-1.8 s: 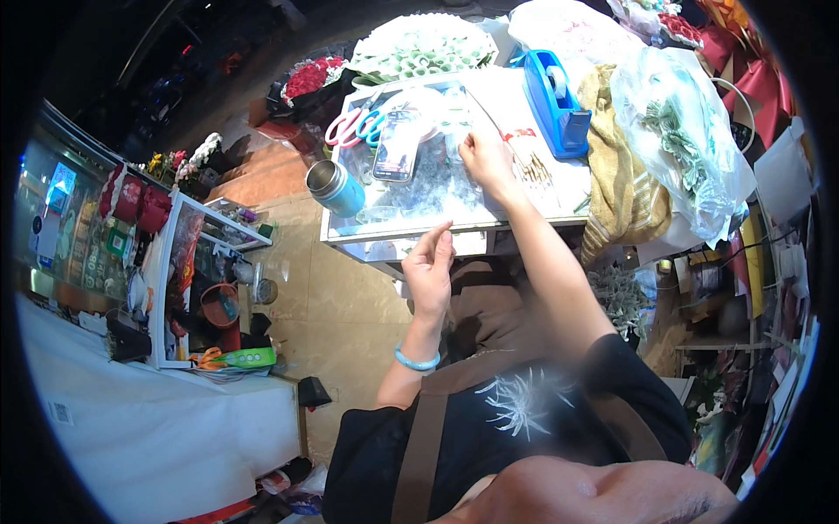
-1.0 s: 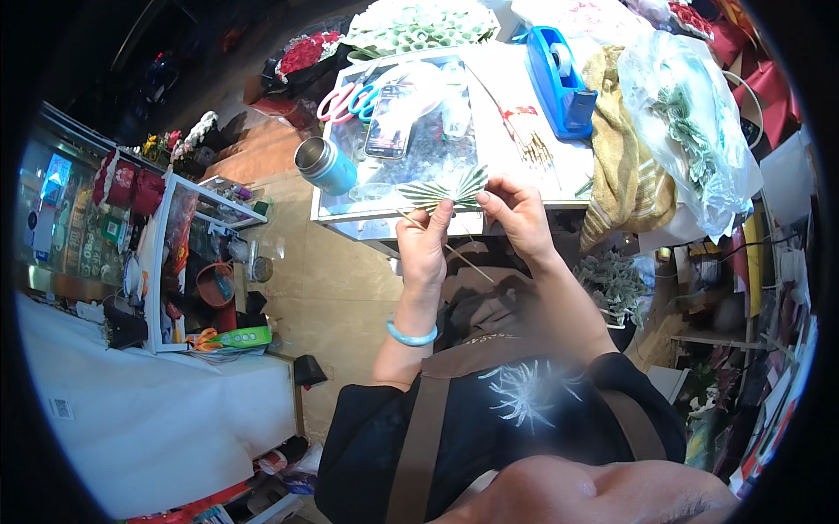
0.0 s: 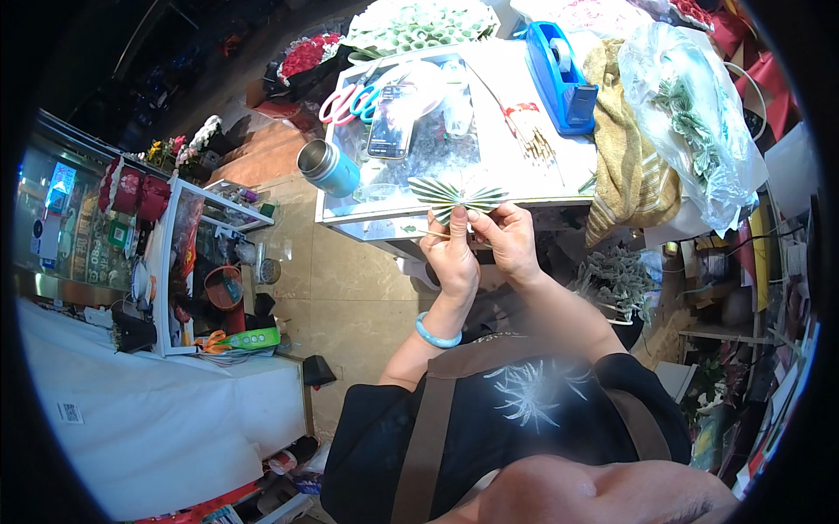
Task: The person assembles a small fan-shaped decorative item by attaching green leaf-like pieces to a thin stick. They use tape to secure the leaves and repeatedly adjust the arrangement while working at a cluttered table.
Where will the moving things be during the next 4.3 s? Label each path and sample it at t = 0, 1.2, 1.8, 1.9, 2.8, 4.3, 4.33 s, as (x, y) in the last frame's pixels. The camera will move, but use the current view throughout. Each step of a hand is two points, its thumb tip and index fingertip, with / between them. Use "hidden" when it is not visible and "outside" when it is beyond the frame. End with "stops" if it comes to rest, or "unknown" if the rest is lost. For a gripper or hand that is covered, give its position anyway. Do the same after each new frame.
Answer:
green pleated paper fan: (458, 198) (473, 207) (487, 209) (487, 209) (466, 206) stops
thin wooden stick: (443, 236) (441, 224) (448, 219) (448, 219) (450, 230) (467, 250) (467, 249)
left hand: (455, 209)/(462, 209) (472, 214)/(477, 207) (484, 218)/(488, 217) (482, 217)/(487, 216) (481, 222)/(481, 213) (468, 204)/(477, 217) (468, 204)/(476, 220)
right hand: (473, 215)/(467, 213) (460, 208)/(459, 200) (476, 210)/(473, 201) (474, 206)/(472, 198) (487, 228)/(485, 218) (472, 250)/(466, 253) (472, 249)/(467, 253)

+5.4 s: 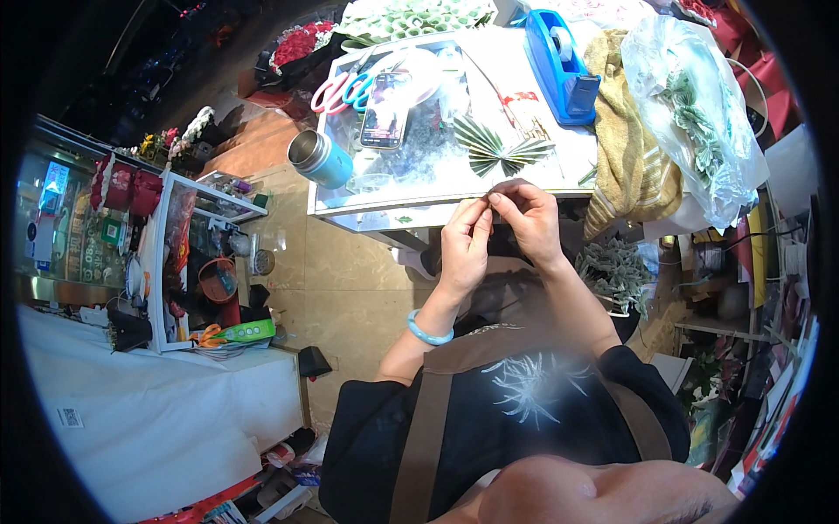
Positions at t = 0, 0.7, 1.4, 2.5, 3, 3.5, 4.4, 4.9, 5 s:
green pleated paper fan: (501, 153) (517, 160) (516, 159) (501, 159) (496, 155) (477, 150) (487, 159) (489, 154) (485, 151)
thin wooden stick: (478, 217) (482, 217) (482, 222) (477, 224) (473, 218) (467, 226) (479, 237) stops
left hand: (490, 212)/(495, 202) (494, 213)/(496, 204) (491, 213)/(498, 207) (488, 212)/(496, 210) (480, 209)/(485, 202) (468, 210)/(477, 205) (479, 225)/(487, 218) (485, 218)/(492, 211) (483, 216)/(490, 209)
right hand: (495, 199)/(491, 198) (501, 203)/(499, 198) (500, 203)/(496, 204) (496, 204)/(494, 205) (485, 199)/(484, 198) (588, 50)/(600, 42) (582, 30)/(584, 19) (591, 84)/(596, 76) (590, 86)/(593, 80)

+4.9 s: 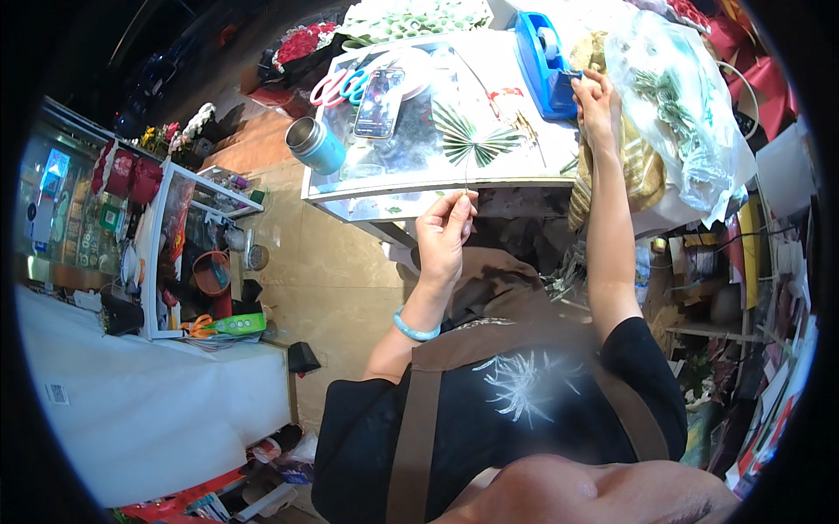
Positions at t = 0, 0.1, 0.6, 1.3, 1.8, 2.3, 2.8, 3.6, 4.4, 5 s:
green pleated paper fan: (472, 140) (468, 138) (470, 136) (486, 130) (503, 146) (502, 150) (501, 146) (513, 151) (483, 137) (499, 139)
thin wooden stick: (464, 214) (462, 213) (465, 208) (478, 200) (488, 207) (487, 208) (488, 208) (484, 207) (473, 201) (478, 204)
left hand: (467, 200)/(474, 194) (466, 198)/(473, 193) (467, 191)/(474, 186) (479, 187)/(484, 176) (490, 198)/(497, 188) (489, 199)/(497, 193) (494, 208)/(494, 189) (488, 197)/(498, 191) (470, 188)/(477, 185) (477, 191)/(482, 185)
right hand: (574, 80)/(580, 74) (573, 82)/(577, 78) (587, 113)/(584, 109) (489, 186)/(488, 174) (500, 186)/(494, 179) (497, 190)/(491, 187) (496, 187)/(490, 187) (500, 189)/(493, 191) (514, 197)/(510, 191) (491, 193)/(486, 183)

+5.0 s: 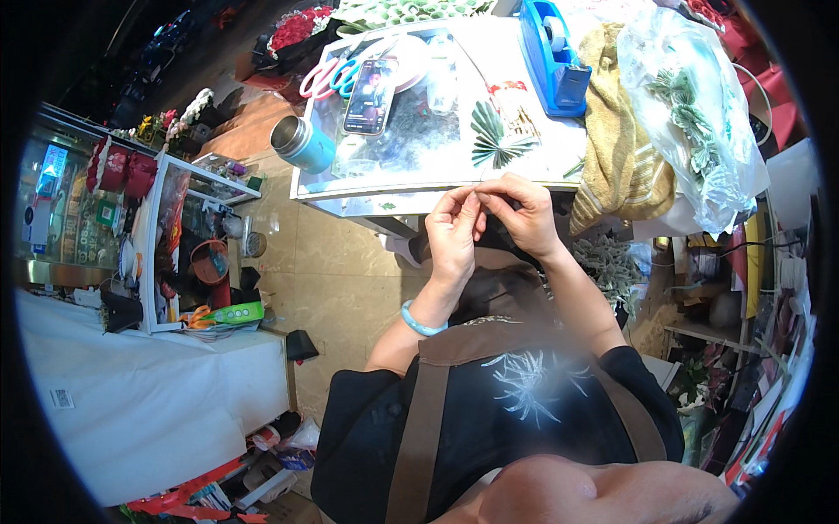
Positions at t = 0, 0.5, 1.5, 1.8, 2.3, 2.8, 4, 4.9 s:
green pleated paper fan: (498, 140) (499, 141) (515, 174) (515, 176) (524, 186) (532, 169) (510, 153) (535, 157)
thin wooden stick: (473, 210) (477, 215) (482, 228) stops
left hand: (473, 196)/(478, 189) (476, 199)/(484, 192) (478, 199)/(493, 205) (480, 201)/(493, 213) (484, 206)/(489, 203) (492, 208)/(496, 206) (495, 214)/(499, 215) (498, 215)/(499, 215)
right hand: (487, 199)/(482, 188) (490, 198)/(484, 186) (497, 209)/(494, 199) (498, 213)/(496, 204) (499, 213)/(501, 205) (503, 207)/(505, 200) stops

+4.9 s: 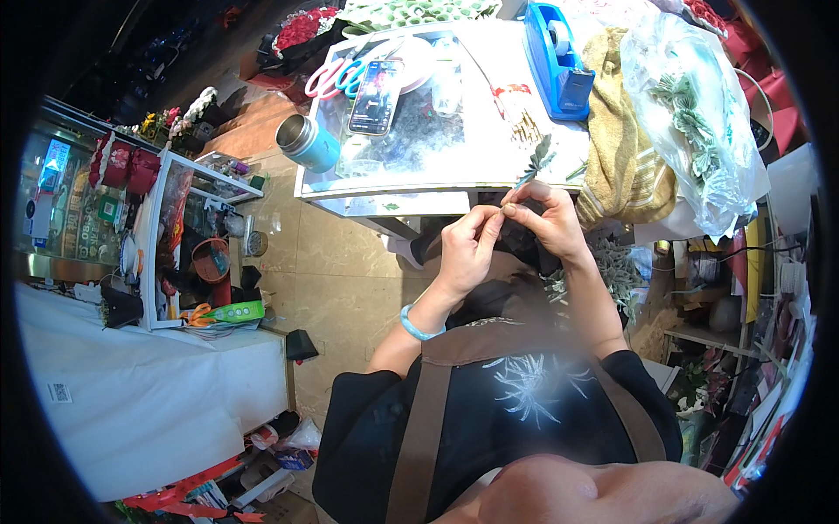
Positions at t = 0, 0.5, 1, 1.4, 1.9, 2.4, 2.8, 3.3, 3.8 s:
green pleated paper fan: (539, 160) (521, 158) (519, 147) (519, 142) (542, 177) (548, 161) (548, 148) (548, 173) (540, 168)
thin wooden stick: (489, 229) (481, 252) (486, 228) (476, 256) (491, 248) (497, 235) (511, 227) (505, 242) (485, 260)
left hand: (501, 217)/(502, 216) (492, 212)/(502, 223) (498, 208)/(506, 218) (498, 210)/(508, 223) (502, 214)/(511, 229) (505, 217)/(508, 219) (516, 212)/(523, 221) (514, 221)/(518, 230) (506, 218)/(509, 217)
right hand: (509, 210)/(509, 206) (507, 203)/(504, 196) (508, 201)/(501, 190) (508, 205)/(507, 200) (517, 210)/(514, 202) (521, 211)/(515, 196) (528, 208)/(529, 202) (526, 214)/(526, 206) (520, 207)/(517, 202)

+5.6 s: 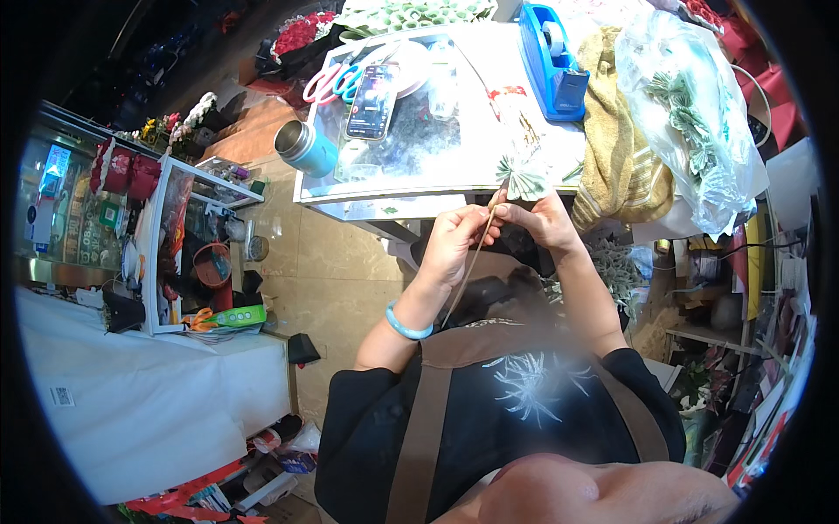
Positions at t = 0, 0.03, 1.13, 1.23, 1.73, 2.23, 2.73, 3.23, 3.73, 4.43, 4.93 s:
green pleated paper fan: (520, 176) (520, 174) (506, 159) (498, 155) (517, 161) (528, 163) (525, 157) (523, 159) (495, 158) (502, 149) (509, 153)
thin wooden stick: (473, 257) (473, 257) (481, 222) (481, 222) (487, 231) (486, 223) (485, 219) (492, 219) (487, 216) (491, 209) (496, 208)
left hand: (484, 209)/(498, 218) (484, 209)/(498, 217) (489, 218)/(495, 221) (488, 217)/(495, 221) (491, 216)/(498, 233) (485, 213)/(494, 229) (491, 210)/(498, 210) (494, 206)/(498, 204) (485, 198)/(485, 200) (490, 197)/(491, 189) (492, 197)/(500, 187)

